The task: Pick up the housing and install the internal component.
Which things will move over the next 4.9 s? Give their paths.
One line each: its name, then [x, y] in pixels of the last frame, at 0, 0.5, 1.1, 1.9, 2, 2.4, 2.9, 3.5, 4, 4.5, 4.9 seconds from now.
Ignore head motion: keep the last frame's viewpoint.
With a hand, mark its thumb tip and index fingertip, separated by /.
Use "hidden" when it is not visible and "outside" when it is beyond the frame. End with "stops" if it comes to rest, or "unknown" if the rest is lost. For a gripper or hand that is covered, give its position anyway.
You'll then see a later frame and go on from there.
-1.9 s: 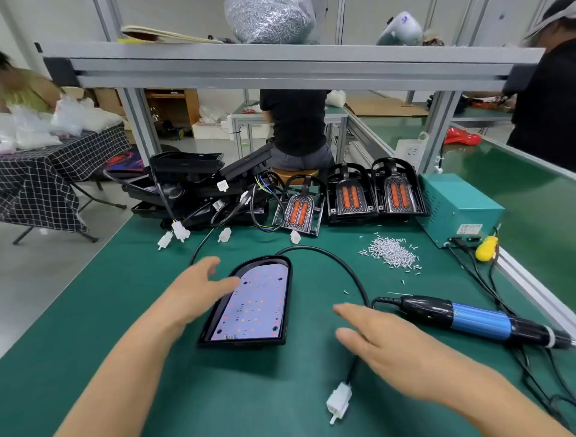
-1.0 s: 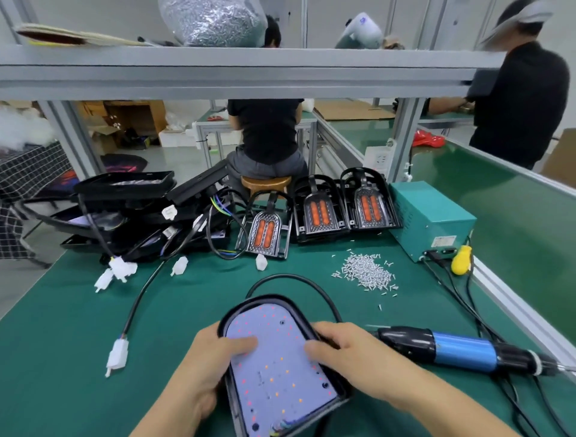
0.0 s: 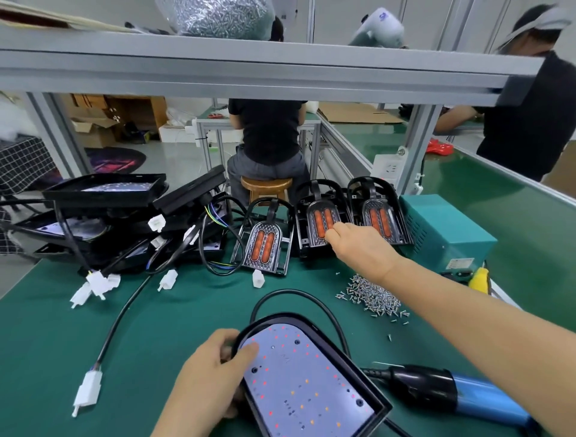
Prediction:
black lamp housing with LED board and cable: [306, 383] [296, 373] [296, 373] [296, 373] [296, 373] [296, 373] [296, 373] [296, 373] [296, 373] [293, 416] [277, 411]
black insert with orange lenses: [381, 222] [381, 222] [381, 222] [381, 222] [381, 222] [381, 222] [381, 222] [419, 327] [419, 284] [351, 362] [306, 396]
black insert with orange lenses: hidden hidden [285, 265] [291, 277] [305, 252] [279, 237] [275, 238] stops
black insert with orange lenses: [322, 222] [339, 220] [375, 294] [372, 246] [354, 211] [312, 208] [314, 214] stops
left hand: [253, 343]/[251, 339] [258, 296]/[246, 274] [249, 277]/[254, 263] [253, 259]/[254, 258] [263, 229]/[272, 229] [249, 210]/[264, 202] [267, 208]/[280, 205] [297, 262]/[317, 257] [228, 327]/[225, 315] [250, 338]/[254, 347] [242, 327]/[277, 332]
right hand: [350, 244]/[332, 238] [374, 234]/[382, 231] [348, 282]/[350, 271] [391, 254]/[401, 247] [372, 216]/[384, 214] [324, 203]/[338, 198] [344, 205]/[341, 193] [449, 329]/[461, 346] [457, 287]/[461, 296] [363, 326]/[354, 308] outside/[290, 436]

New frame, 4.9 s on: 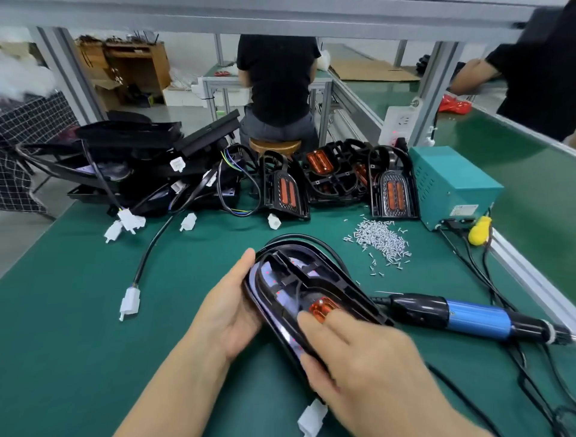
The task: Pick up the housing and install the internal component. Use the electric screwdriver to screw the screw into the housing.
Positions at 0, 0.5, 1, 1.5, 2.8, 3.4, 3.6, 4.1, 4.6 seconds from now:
black lamp housing with LED board and cable: [292, 311] [280, 314] [302, 319] [297, 312] [295, 290] [282, 300] [284, 304] [295, 287] [295, 287]
black insert with orange lenses: [317, 302] [309, 291] [313, 321] [314, 311] [301, 290] [287, 297] [286, 303] [298, 303] [298, 303]
blue and black electric screwdriver: [477, 320] [477, 320] [477, 320] [477, 320] [477, 320] [472, 309] [495, 270] [554, 212] [542, 193]
left hand: [260, 252]/[290, 260] [251, 253]/[287, 257] [257, 252]/[289, 260] [269, 251]/[285, 254] [269, 242]/[275, 247] [243, 253]/[224, 249] [247, 261]/[222, 251] [360, 253]/[365, 252] [365, 244]/[379, 249]
right hand: [304, 363]/[304, 329] [294, 336]/[300, 309] [350, 292]/[365, 316] [360, 319]/[352, 289] [403, 284]/[391, 257] [461, 326]/[431, 286] [465, 292]/[463, 265] [546, 178]/[556, 154] [541, 159]/[548, 138]

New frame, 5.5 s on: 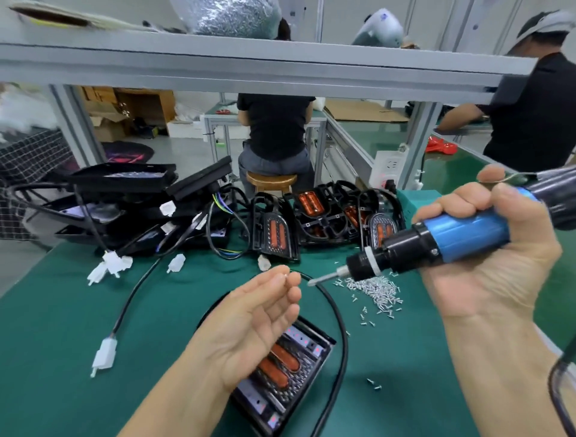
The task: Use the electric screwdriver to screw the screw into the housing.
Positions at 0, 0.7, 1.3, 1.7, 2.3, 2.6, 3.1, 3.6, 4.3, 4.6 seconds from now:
black lamp housing with LED board and cable: [275, 369] [275, 369] [275, 369] [275, 369] [275, 369] [275, 369] [275, 369] [275, 369] [262, 360] [273, 352]
blue and black electric screwdriver: [468, 232] [422, 224] [422, 225] [420, 226] [419, 228] [422, 229] [419, 229] [425, 237] [419, 277] [423, 286]
small silver screw: [287, 275] [278, 280] [280, 280] [279, 281] [280, 280] [286, 282] [286, 284] [288, 277] [309, 336] [318, 347]
left hand: [288, 282]/[296, 270] [281, 287]/[287, 277] [285, 287]/[291, 281] [284, 286]/[289, 281] [286, 285]/[289, 281] [289, 287]/[293, 278] [290, 291]/[293, 283] [289, 285]/[291, 273] [242, 341]/[216, 339] [253, 327]/[214, 323]
right hand: [486, 193]/[494, 177] [440, 182]/[448, 168] [439, 184]/[444, 169] [436, 188]/[444, 171] [432, 191]/[440, 173] [437, 191]/[444, 173] [432, 195]/[440, 177] [437, 200]/[445, 186] [424, 243]/[426, 223] [420, 255]/[423, 232]

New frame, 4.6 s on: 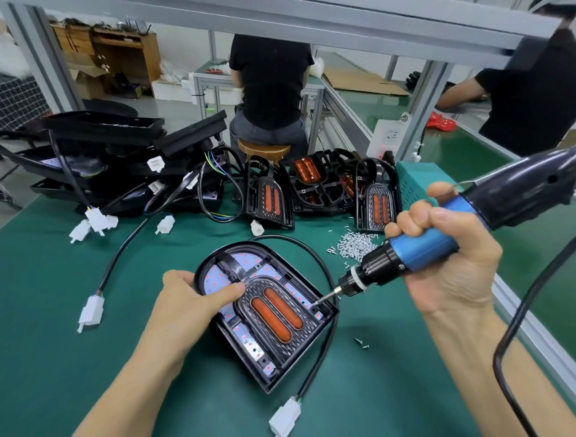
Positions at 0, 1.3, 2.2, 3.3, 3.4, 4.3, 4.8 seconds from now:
blue and black electric screwdriver: [428, 245] [384, 237] [378, 236] [520, 218] [514, 221] [557, 229] [418, 193]
left hand: [246, 288]/[206, 284] [253, 280]/[215, 271] [248, 277]/[214, 264] [311, 265]/[317, 252] [362, 274]/[370, 273] [346, 255]/[349, 254] [270, 274]/[281, 264]
right hand: [423, 217]/[430, 193] [369, 221]/[373, 208] [375, 231]/[350, 196] [538, 175]/[541, 171] [532, 181]/[535, 175] outside [441, 142]/[439, 132]

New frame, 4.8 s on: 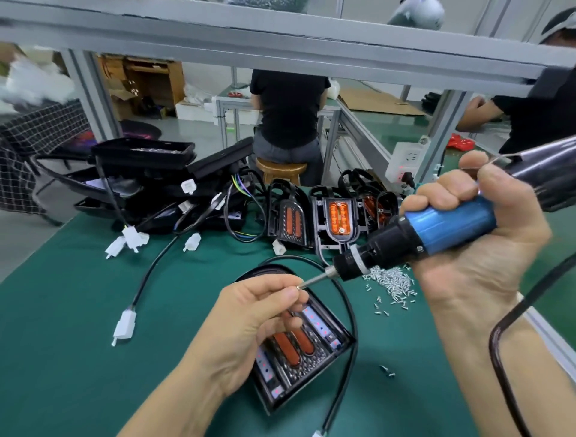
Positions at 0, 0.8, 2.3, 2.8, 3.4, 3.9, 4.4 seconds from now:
blue and black electric screwdriver: [450, 223] [337, 229] [394, 235] [303, 243] [265, 251] [505, 244] [538, 288]
small silver screw: [299, 287] [274, 290] hidden hidden hidden hidden hidden
small silver screw: hidden hidden [256, 308] [228, 319] hidden hidden hidden
left hand: [300, 297]/[310, 288] [264, 284]/[270, 292] [256, 317]/[269, 309] [197, 328]/[206, 327] [219, 332]/[228, 330] [318, 287]/[337, 283] [368, 284]/[379, 289]
right hand: [472, 176]/[470, 166] [321, 200]/[330, 189] [411, 192]/[408, 180] [288, 214]/[294, 197] [244, 224]/[247, 208] [512, 206]/[526, 191] [535, 253]/[547, 242]

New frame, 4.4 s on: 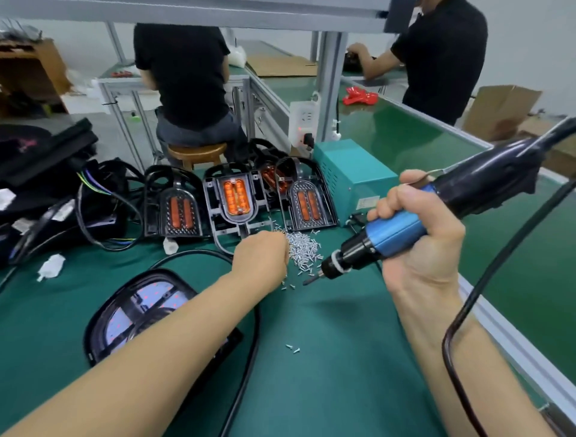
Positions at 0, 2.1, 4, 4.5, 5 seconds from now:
blue and black electric screwdriver: [399, 230] hidden hidden hidden [251, 255]
small silver screw: hidden hidden [70, 433] [84, 427] [75, 414]

